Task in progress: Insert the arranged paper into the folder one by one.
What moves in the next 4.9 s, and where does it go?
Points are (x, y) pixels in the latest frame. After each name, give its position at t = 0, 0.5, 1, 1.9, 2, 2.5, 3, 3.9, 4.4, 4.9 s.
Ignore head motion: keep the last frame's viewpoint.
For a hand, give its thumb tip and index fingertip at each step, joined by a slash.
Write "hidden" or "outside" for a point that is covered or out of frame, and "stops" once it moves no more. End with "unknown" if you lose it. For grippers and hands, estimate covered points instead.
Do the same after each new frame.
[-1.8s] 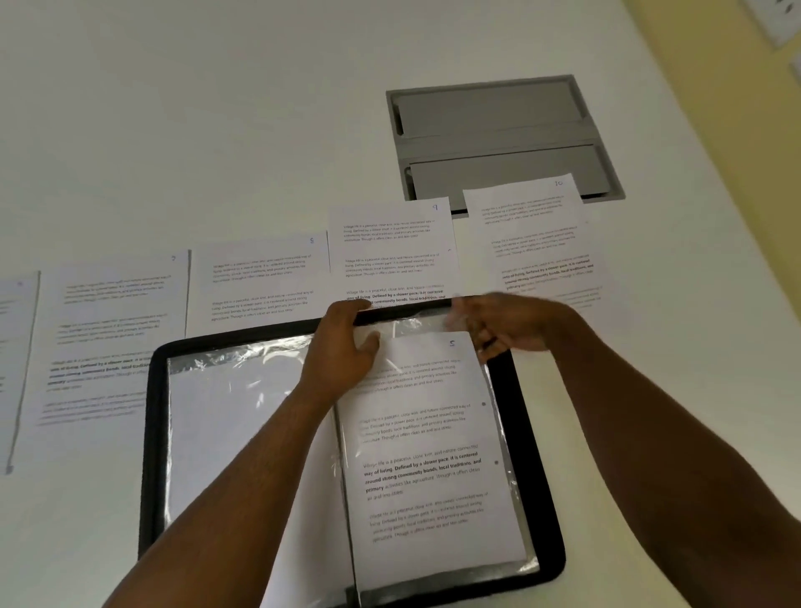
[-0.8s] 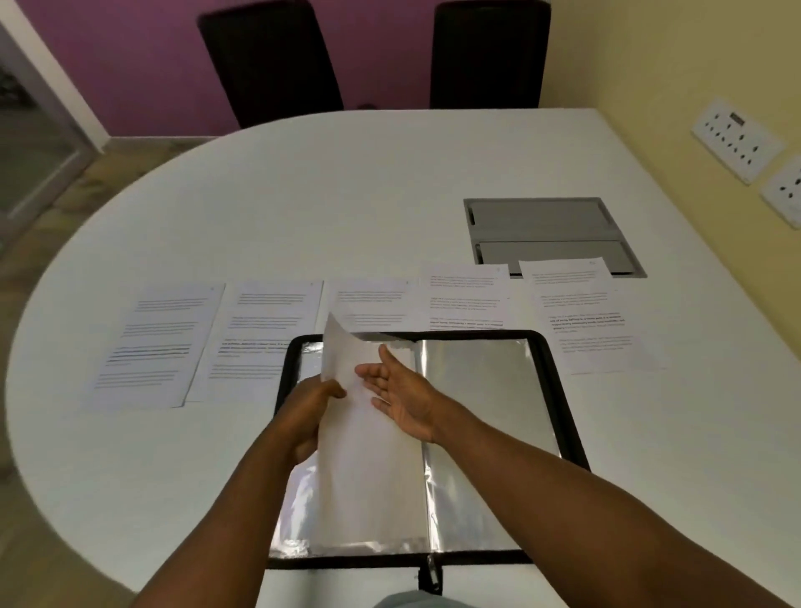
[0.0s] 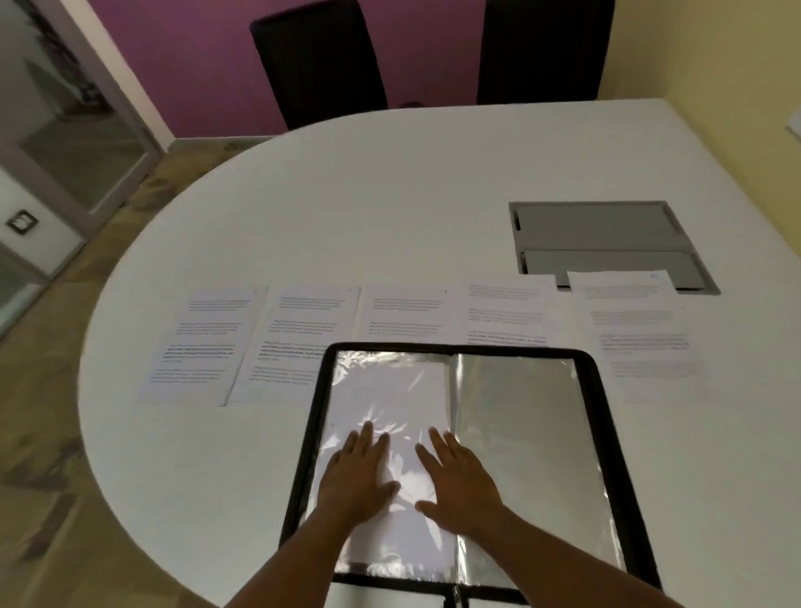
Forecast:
clear plastic sleeve with printed sheet: (388, 464) (392, 443) stops
printed sheet numbered 6: (204, 345) (204, 345) (204, 345) (225, 352) (224, 352) (257, 311) (331, 304) (595, 342) (627, 310) (595, 301)
left hand: (397, 479)/(382, 426) (397, 473)/(381, 431) (321, 410)/(316, 395) (171, 368)/(136, 367) (170, 367)/(137, 365) (162, 337)/(174, 330) (243, 343)/(251, 331) (478, 401)/(466, 377) (490, 370)/(487, 363) (511, 368)/(505, 363)
right hand: (415, 497)/(419, 436) (412, 477)/(416, 431) (349, 414)/(363, 391) (209, 381)/(234, 365) (212, 380)/(236, 363) (258, 350)/(269, 342) (349, 350)/(356, 343) (656, 349)/(659, 346) (671, 314)/(668, 317) (633, 305)/(630, 305)

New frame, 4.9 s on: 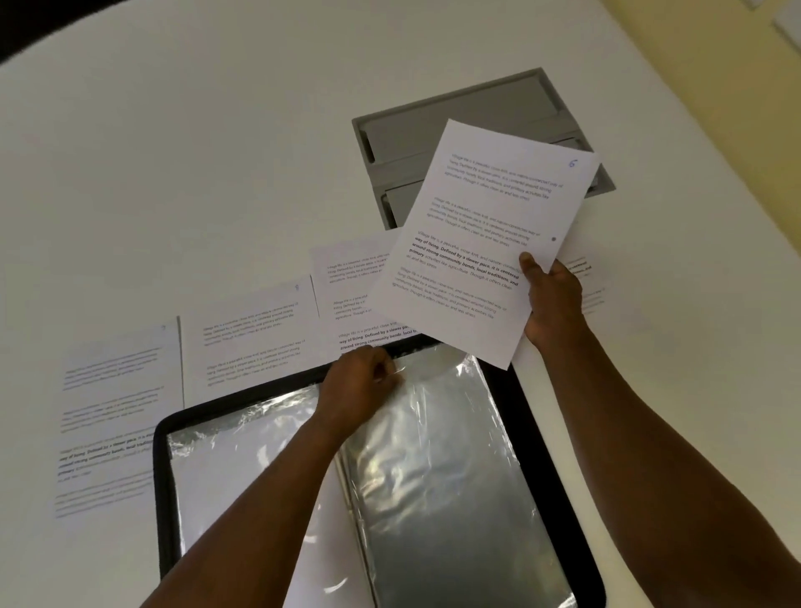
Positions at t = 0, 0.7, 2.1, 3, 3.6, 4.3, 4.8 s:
printed sheet numbered 6: (483, 241) (493, 232) (388, 229) (386, 238) (386, 283) (382, 274) (377, 315)
left hand: (399, 377)/(390, 377) (389, 367)/(392, 369) (389, 365)/(386, 367) (395, 365)/(388, 367) (376, 387)/(371, 363) (356, 381)/(364, 362) (359, 371)/(372, 362)
right hand: (524, 254)/(521, 252) (529, 250)/(528, 248) (424, 245)/(423, 233) (418, 263)/(416, 249) (428, 274)/(424, 261) (422, 269)/(416, 258) (425, 308)/(409, 296)

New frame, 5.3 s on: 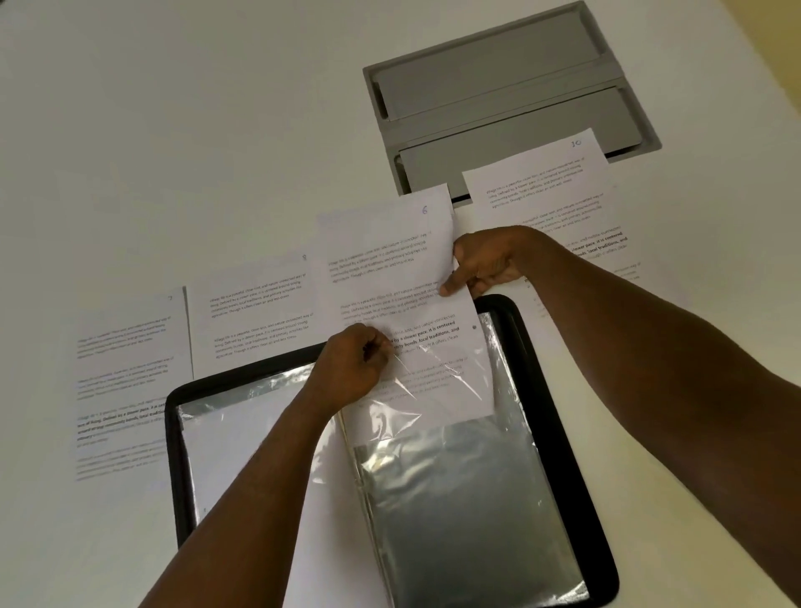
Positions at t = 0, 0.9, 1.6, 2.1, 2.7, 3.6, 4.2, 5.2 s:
printed sheet numbered 6: (400, 320) (419, 353) (455, 472) (458, 479) outside (261, 528) stops
clear plastic sleeve: (461, 470) (461, 472) (458, 469) (458, 472) (319, 589) (280, 536) (260, 486) (260, 486)
printed sheet numbered 7: (125, 392) (125, 392) (125, 392) (125, 392) (125, 392) (125, 392) (125, 392) outside
left hand: (385, 347)/(387, 350) (399, 340)/(399, 348) (405, 338)/(402, 347) (395, 360)/(380, 327) (296, 519)/(333, 466) (246, 539)/(219, 486) (90, 437)/(54, 423) outside
right hand: (442, 295)/(426, 282) (426, 268)/(426, 258) (447, 345)/(445, 345) (461, 377)/(476, 383) (331, 441)/(307, 461) (264, 571)/(266, 485) (154, 398)/(174, 369) (15, 286)/(1, 289)

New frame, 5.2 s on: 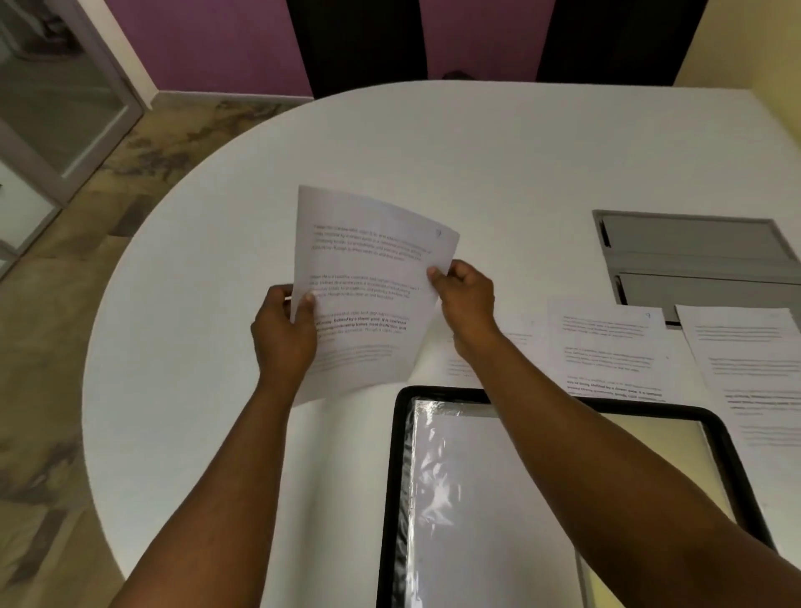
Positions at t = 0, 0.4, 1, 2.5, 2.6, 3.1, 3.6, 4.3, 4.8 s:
printed sheet numbered 7: (365, 295) (503, 327) outside (772, 318) (765, 310) (703, 288) (678, 284) (635, 340) (618, 332)
clear plastic sleeve: (663, 483) (663, 483) (663, 483) (751, 546) (753, 544) (766, 535) (755, 535) (757, 531) (755, 527)
left hand: (308, 292)/(301, 290) (430, 311)/(429, 306) (615, 447)/(594, 419) (627, 424)/(627, 426) (626, 425)/(628, 427) (642, 417)/(628, 420) (636, 426)/(628, 425) (633, 418)/(630, 417) (634, 417)/(629, 417)
right hand: (431, 270)/(429, 269) (590, 305)/(584, 291) outside outside outside (744, 313)/(744, 309) (713, 317)/(709, 311) (691, 347)/(680, 343) (677, 336)/(664, 331)

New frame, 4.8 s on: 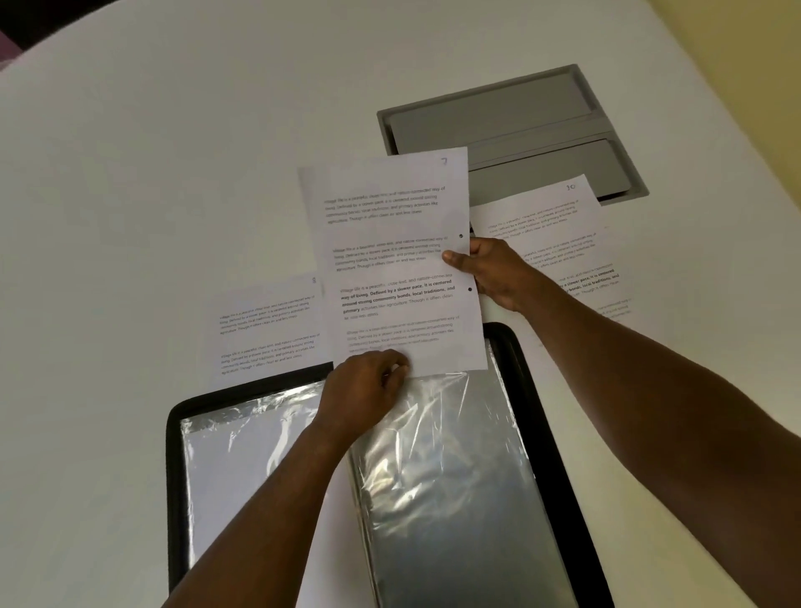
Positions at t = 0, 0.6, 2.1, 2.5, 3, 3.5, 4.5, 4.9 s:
printed sheet numbered 7: (394, 266) (399, 272) (412, 276) (395, 280) (403, 319) (402, 324) (428, 409) (435, 450)
left hand: (403, 365)/(405, 364) (404, 362)/(407, 357) (366, 376)/(374, 360) (372, 376)/(385, 371) (373, 373)/(386, 363) (406, 372)/(407, 377) (404, 365)/(410, 368) (405, 364)/(409, 368)
right hand: (444, 255)/(440, 249) (444, 263)/(438, 259) (448, 275)/(444, 259) (434, 274)/(427, 261) (446, 310)/(434, 298) (434, 308)/(428, 298) (431, 313)/(431, 300) (424, 341)/(415, 333)

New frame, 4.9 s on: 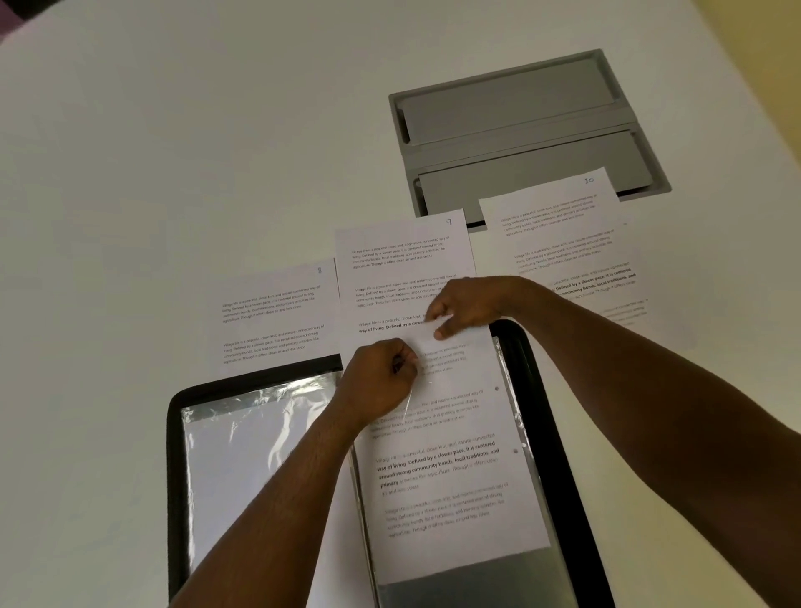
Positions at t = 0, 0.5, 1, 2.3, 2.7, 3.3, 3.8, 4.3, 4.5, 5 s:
printed sheet numbered 7: (441, 449) (454, 493) (463, 510) (285, 544) (301, 497) (326, 482) stops
clear plastic sleeve: (453, 483) (456, 488) (457, 476) (307, 493) (313, 476) (328, 477) stops
left hand: (411, 360)/(415, 364) (412, 359)/(415, 366) (413, 390)/(390, 342) outside/(221, 567) (160, 583)/(147, 524) (213, 485)/(197, 453) (229, 351)/(196, 350) (251, 342)/(217, 340) (255, 342)/(207, 338) (236, 328)/(222, 335)
right hand: (432, 337)/(422, 328) (443, 373)/(445, 374) (480, 340)/(479, 334) (211, 587)/(229, 542) outside/(282, 523) (274, 501)/(305, 441) (317, 314)/(336, 295) (315, 306)/(331, 301) (293, 317)/(328, 292) (290, 317)/(323, 292)

